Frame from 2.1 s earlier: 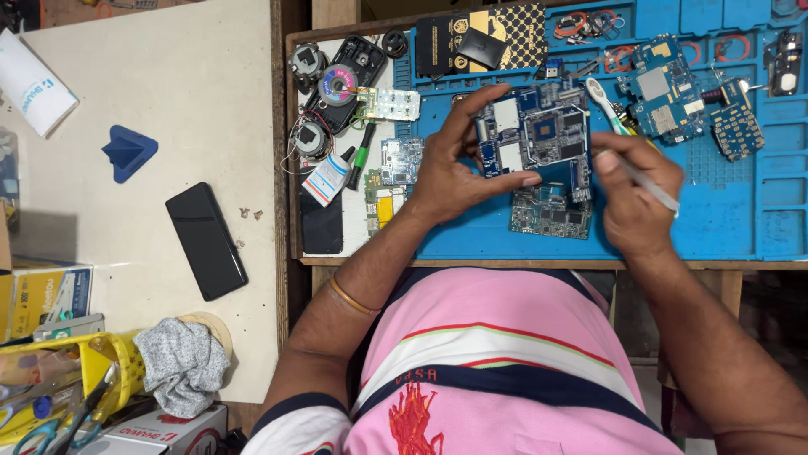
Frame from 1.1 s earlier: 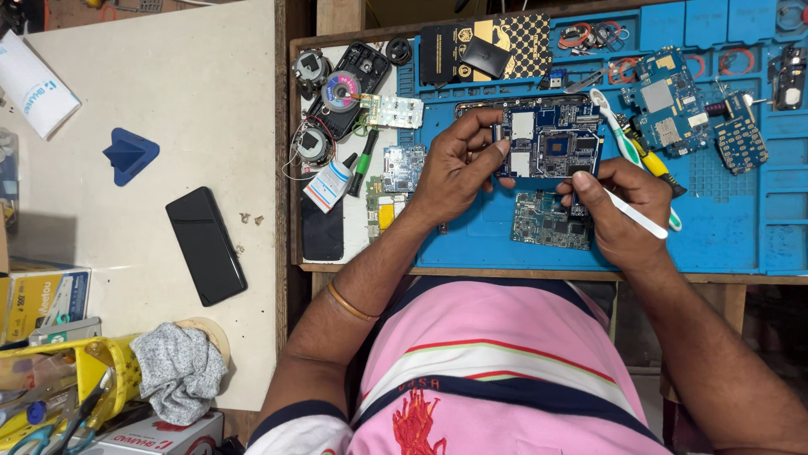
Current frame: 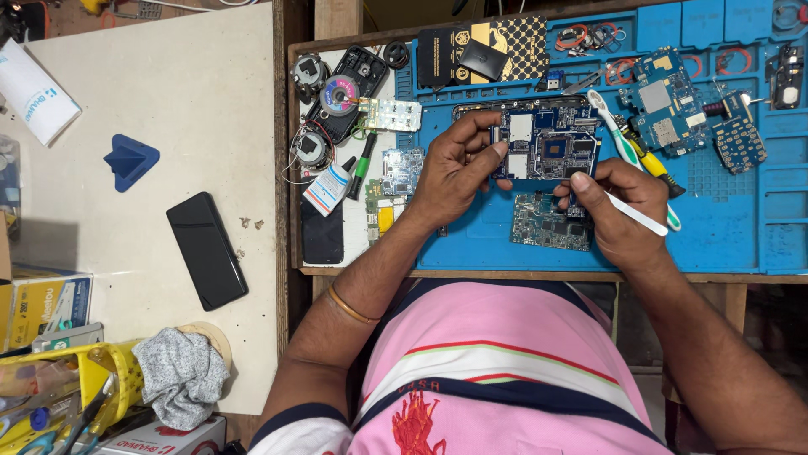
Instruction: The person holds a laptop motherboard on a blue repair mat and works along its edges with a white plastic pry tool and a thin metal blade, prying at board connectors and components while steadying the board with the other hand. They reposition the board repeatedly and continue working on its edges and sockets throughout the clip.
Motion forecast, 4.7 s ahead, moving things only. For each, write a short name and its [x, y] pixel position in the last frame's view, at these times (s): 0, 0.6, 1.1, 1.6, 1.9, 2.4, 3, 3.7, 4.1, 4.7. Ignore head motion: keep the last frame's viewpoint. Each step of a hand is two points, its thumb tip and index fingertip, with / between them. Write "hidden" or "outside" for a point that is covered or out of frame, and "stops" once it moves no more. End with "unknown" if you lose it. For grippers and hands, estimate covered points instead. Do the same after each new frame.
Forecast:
left hand: [500, 148]/[506, 118] [499, 148]/[505, 116] [497, 149]/[503, 117] [498, 151]/[503, 121] [502, 154]/[505, 126] [502, 152]/[508, 126] [497, 151]/[506, 126] [527, 184]/[505, 90] [538, 202]/[514, 101] [539, 200]/[512, 109]

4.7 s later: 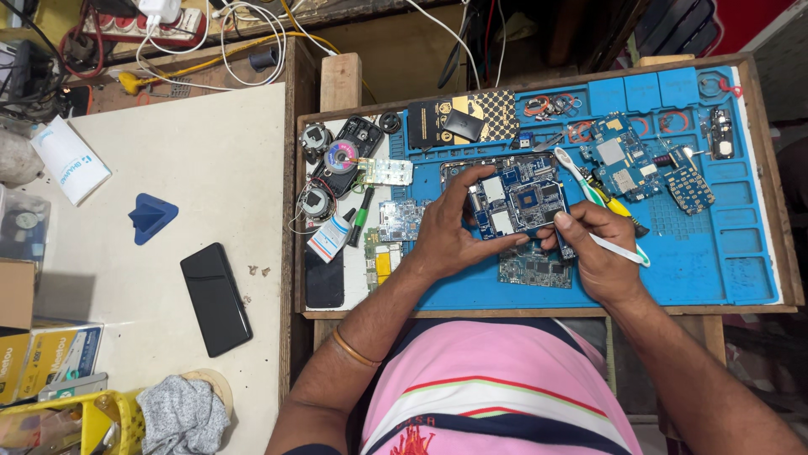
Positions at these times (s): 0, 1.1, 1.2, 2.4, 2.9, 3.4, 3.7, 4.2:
dark blue motherboard: [518, 196] [514, 197] [514, 198] [525, 197] [525, 198] [524, 199] [525, 196] [540, 188]
silver metal tweezers: [612, 248] [613, 249] [613, 249] [616, 245] [616, 245] [615, 245] [615, 244] [629, 242]
left hand: [522, 245]/[491, 167] [520, 245]/[486, 169] [520, 245]/[486, 169] outside unknown
right hand: [561, 218]/[551, 228] [563, 219]/[552, 231] [562, 220]/[551, 231] [563, 213]/[552, 229] [562, 215]/[552, 229] [563, 214]/[552, 228] [564, 213]/[555, 229] [580, 207]/[568, 220]

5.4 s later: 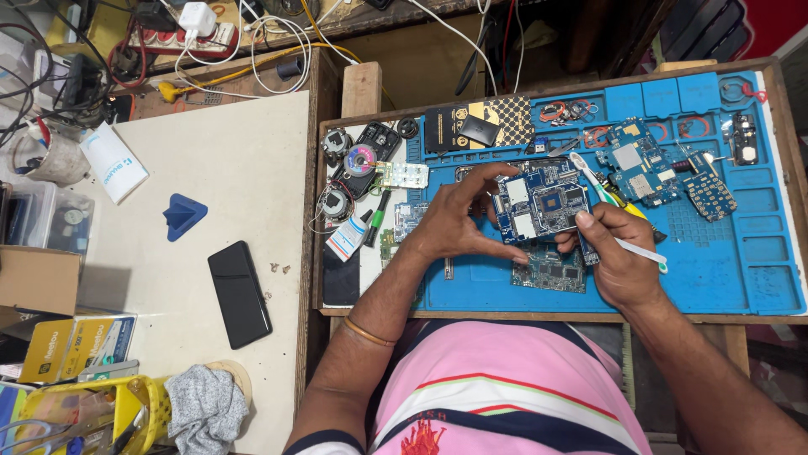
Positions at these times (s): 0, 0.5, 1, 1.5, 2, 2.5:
left hand: [519, 267]/[514, 172] [519, 262]/[513, 172] [519, 263]/[514, 171] [521, 261]/[511, 175] [516, 240]/[515, 174] [523, 254]/[518, 172]

